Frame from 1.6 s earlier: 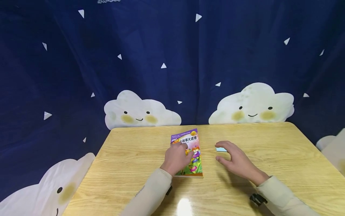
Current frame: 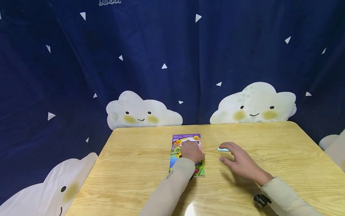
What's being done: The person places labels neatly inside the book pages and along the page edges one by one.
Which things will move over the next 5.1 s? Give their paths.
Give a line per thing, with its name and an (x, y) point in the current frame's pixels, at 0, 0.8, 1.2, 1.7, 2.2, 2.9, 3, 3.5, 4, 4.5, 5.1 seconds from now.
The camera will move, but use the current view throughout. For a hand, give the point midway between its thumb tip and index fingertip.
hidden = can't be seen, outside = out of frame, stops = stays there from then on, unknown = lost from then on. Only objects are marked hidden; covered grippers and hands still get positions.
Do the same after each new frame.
left hand: (199, 153) (195, 149) (196, 150) (196, 150) (195, 150) (191, 147) (190, 146) (189, 145) (182, 139) (180, 140) (170, 141)
right hand: (220, 153) (223, 153) (223, 153) (224, 154) (225, 155) (226, 155) (226, 155) (224, 156) (223, 157) (224, 157) (226, 158)

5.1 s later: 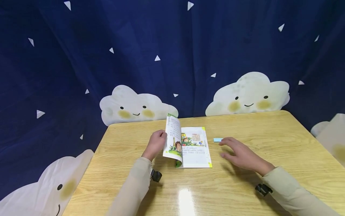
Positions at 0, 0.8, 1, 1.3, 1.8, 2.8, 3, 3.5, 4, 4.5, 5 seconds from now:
children's picture book: (186, 146) (181, 146) stops
left hand: (166, 135) (155, 140) (154, 141) (154, 141) (154, 134) (163, 142) (163, 142) (170, 143) (175, 147) (177, 145) (177, 149)
right hand: (222, 149) (213, 152) (209, 152) (204, 152) (199, 152) (201, 154) (202, 154) (202, 154) (202, 154) (197, 155) (199, 156)

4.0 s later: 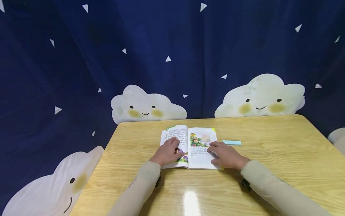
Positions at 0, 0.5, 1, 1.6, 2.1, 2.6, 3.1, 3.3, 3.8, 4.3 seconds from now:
right hand: (210, 156) (206, 157) (208, 158) (209, 156) (215, 158) (215, 157) (219, 155) (225, 150) (238, 144) (240, 142)

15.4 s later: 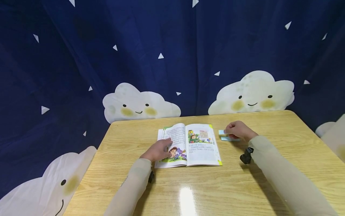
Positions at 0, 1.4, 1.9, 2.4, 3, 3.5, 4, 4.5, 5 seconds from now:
light blue sticky label: (223, 132) (208, 132) stops
right hand: (226, 132) (211, 131) (211, 131) (211, 132) (211, 132) (210, 132) (212, 131) (216, 130) (208, 135)

